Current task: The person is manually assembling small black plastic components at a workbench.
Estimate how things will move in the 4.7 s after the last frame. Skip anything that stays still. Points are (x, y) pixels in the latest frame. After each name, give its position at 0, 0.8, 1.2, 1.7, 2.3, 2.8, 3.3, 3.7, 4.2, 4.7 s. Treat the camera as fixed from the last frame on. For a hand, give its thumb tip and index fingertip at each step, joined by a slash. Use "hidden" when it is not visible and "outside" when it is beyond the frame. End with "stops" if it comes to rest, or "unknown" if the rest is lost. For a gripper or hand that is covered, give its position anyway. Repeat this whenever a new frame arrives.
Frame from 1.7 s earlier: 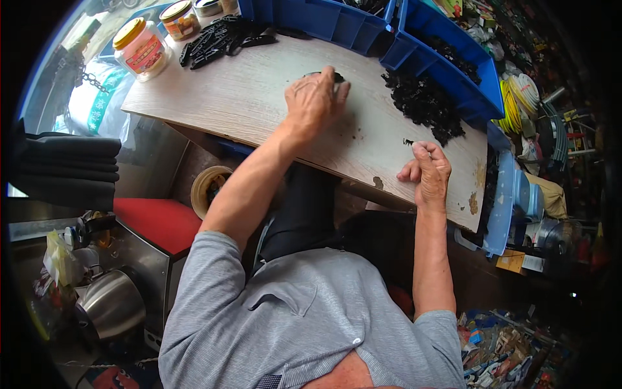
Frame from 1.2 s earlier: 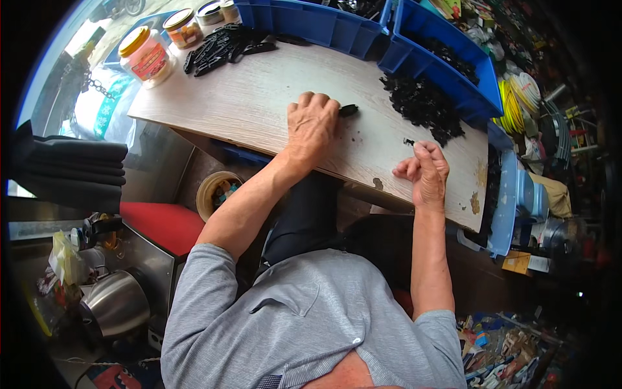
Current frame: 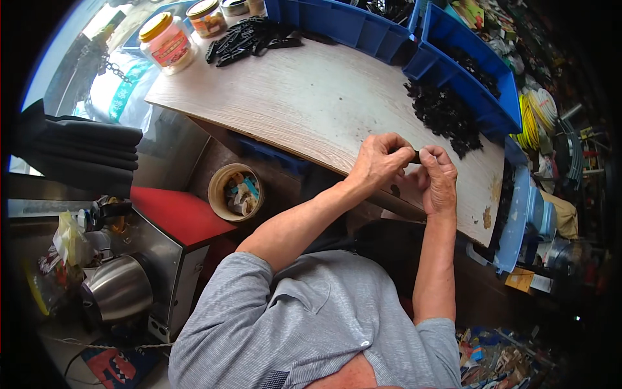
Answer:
long black plastic housing: (408, 155) (413, 158) (439, 155) hidden hidden hidden hidden hidden hidden hidden
long black plastic housing: (285, 43) hidden hidden (349, 88) (365, 104) stops
left hand: (412, 149)/(410, 155) (292, 41)/(292, 33) (284, 48)/(288, 39) (339, 94)/(351, 84) (359, 109)/(367, 97) (353, 107)/(352, 98) (355, 104)/(351, 95) (355, 105)/(351, 97) (358, 102)/(355, 95) (420, 154)/(418, 142)
right hand: (423, 151)/(422, 151) (429, 154)/(430, 174) (456, 156)/(448, 179) (474, 158)/(473, 161) (453, 148)/(453, 149) (448, 145)/(450, 147) (452, 150)/(452, 154) (449, 146)/(452, 149) (447, 145)/(451, 149) (453, 155)/(451, 160)

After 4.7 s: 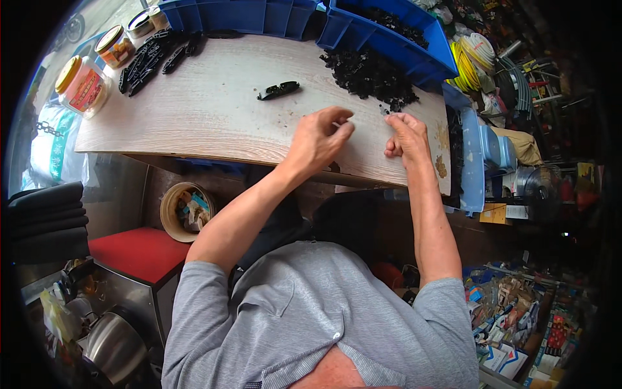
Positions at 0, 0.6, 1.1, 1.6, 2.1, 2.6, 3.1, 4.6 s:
long black plastic housing: (279, 90) (279, 90) (279, 90) (279, 90) (279, 89) (352, 124) (357, 125) hidden
long black plastic housing: (174, 59) (174, 59) (174, 59) (174, 59) (174, 59) (174, 59) (174, 59) (196, 60)
small black clip with spring: (387, 112) (382, 112) (378, 112) (377, 114) (379, 117) (363, 116) hidden hidden
left hand: (351, 123)/(348, 111) (376, 107)/(374, 111) (374, 105)/(372, 107) (375, 108)/(374, 110) (276, 93)/(268, 77) (351, 129)/(353, 121) (356, 117)/(356, 118) (192, 65)/(192, 63)
right hand: (388, 115)/(388, 121) (385, 116)/(384, 118) (382, 117)/(382, 113) (382, 118)/(381, 115) (388, 119)/(386, 118) (373, 119)/(373, 115) (367, 121)/(367, 115) (427, 121)/(422, 127)

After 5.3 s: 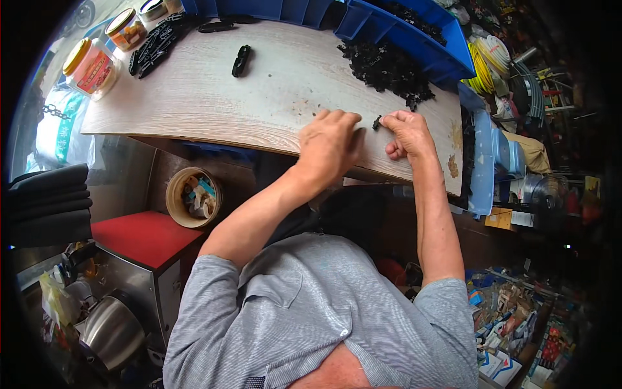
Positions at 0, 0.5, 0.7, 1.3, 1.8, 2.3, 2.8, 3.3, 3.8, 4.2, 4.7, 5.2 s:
long black plastic housing: (241, 60) (241, 60) (241, 60) (241, 60) (241, 60) (260, 59) (361, 124) (362, 123) (371, 126) (462, 123) hidden hidden
long black plastic housing: (217, 26) (217, 26) (217, 26) (217, 26) (217, 26) (217, 26) (217, 26) (217, 26) (217, 26) (224, 25) (249, 42) (270, 56)
left hand: (362, 128)/(357, 120) (371, 126)/(369, 123) (371, 125)/(369, 122) (381, 119)/(381, 119) (375, 121)/(372, 121) (269, 67)/(261, 61) (370, 133)/(367, 123) (365, 115)/(364, 120) (345, 108)/(340, 98) (218, 38)/(222, 20) (247, 50)/(245, 38) (270, 61)/(268, 46)
right hand: (383, 116)/(384, 123) (384, 114)/(383, 123) (384, 113)/(383, 122) (388, 119)/(386, 122) (385, 123)/(385, 121) (392, 116)/(390, 116) (382, 122)/(382, 117) (379, 117)/(377, 116) (388, 119)/(387, 137) (468, 123)/(455, 130) (416, 106)/(418, 111) (413, 109)/(414, 109)

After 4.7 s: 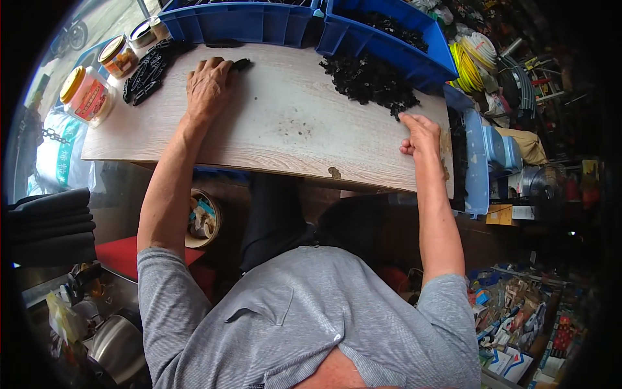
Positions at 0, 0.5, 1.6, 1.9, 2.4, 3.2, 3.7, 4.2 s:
long black plastic housing: (234, 66) (254, 79) (253, 80) (252, 78) (306, 108) (345, 135) stops
small black clip with spring: hidden (397, 117) (359, 128) (356, 127) (359, 123) (359, 129) (358, 130) hidden
left hand: (233, 74)/(231, 62) (255, 84)/(252, 69) (349, 121)/(349, 126) (254, 89)/(247, 79) (301, 125)/(311, 106) (350, 141)/(348, 130) (356, 137)/(354, 129) (346, 127)/(347, 131)
right hand: (401, 114)/(404, 118) (398, 117)/(400, 117) (363, 131)/(364, 128) (365, 129)/(364, 127) (371, 125)/(367, 123) (368, 130)/(368, 126) (365, 131)/(366, 125) (360, 126)/(360, 136)

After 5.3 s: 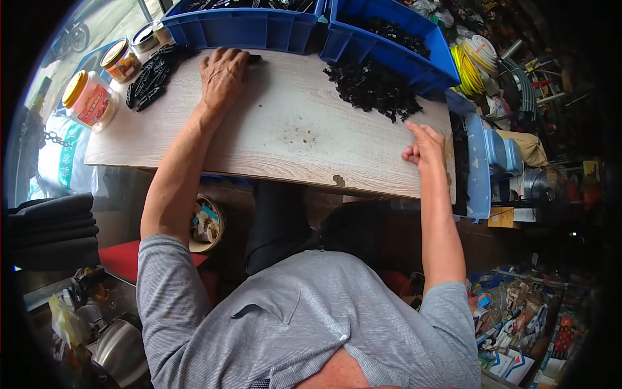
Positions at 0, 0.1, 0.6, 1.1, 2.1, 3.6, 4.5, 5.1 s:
long black plastic housing: (247, 58) (240, 57) (253, 75) (252, 76) (275, 78) (353, 149) (358, 140) hidden
bunch of long black plastic housings: hidden hidden hidden hidden hidden (143, 93) (220, 85) (241, 90)
small black clip with spring: hidden hidden (401, 118) (369, 138) (365, 131) hidden hidden hidden
left hand: (241, 67)/(245, 51) (236, 67)/(239, 50) (256, 65)/(251, 63) (361, 135)/(365, 130) (273, 89)/(272, 79) (343, 140)/(337, 131) (236, 97)/(226, 75) (266, 126)/(273, 110)
right hand: (409, 121)/(411, 127) (399, 119)/(402, 125) (403, 121)/(403, 126) (378, 133)/(372, 143) (377, 133)/(374, 131) (370, 139)/(377, 155) (377, 136)/(380, 153) (432, 126)/(428, 130)

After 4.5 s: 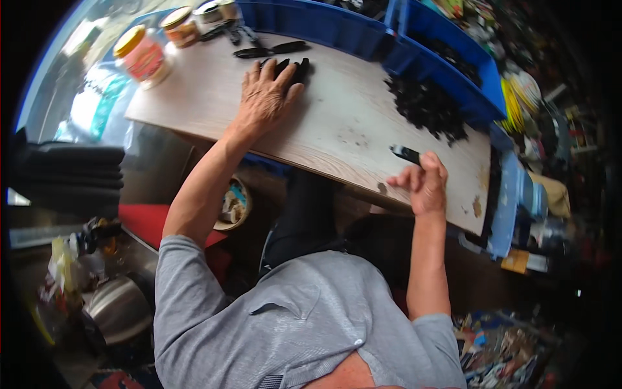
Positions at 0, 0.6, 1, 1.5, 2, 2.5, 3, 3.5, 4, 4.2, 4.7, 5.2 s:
long black plastic housing: hidden (330, 118) (364, 120) (369, 124) (369, 124) (371, 122) (405, 158) (408, 160) (406, 163) (411, 163) hidden hidden
bunch of long black plastic housings: (287, 71) (308, 81) stops
small black clip with spring: hidden hidden (439, 138) (421, 143) (409, 154) (412, 154) (415, 155) hidden hidden hidden hidden hidden
left hand: (298, 87)/(291, 64) (323, 122)/(333, 108) (358, 127)/(363, 110) (405, 145)/(399, 143) (405, 148)/(405, 151) (366, 129)/(367, 109) (410, 166)/(410, 158) (411, 152)/(409, 157) (407, 154)/(406, 158) (410, 156)/(407, 156) (411, 165)/(409, 161) (411, 167)/(409, 160)
right hand: (426, 156)/(425, 172) (474, 157)/(470, 160) (441, 137)/(441, 139) (424, 151)/(427, 153) (410, 159)/(413, 153) (421, 158)/(420, 155) (423, 158)/(425, 152) (418, 159)/(421, 154) (415, 156)/(414, 172) (423, 158)/(422, 174) (474, 155)/(470, 160) (447, 145)/(450, 148)

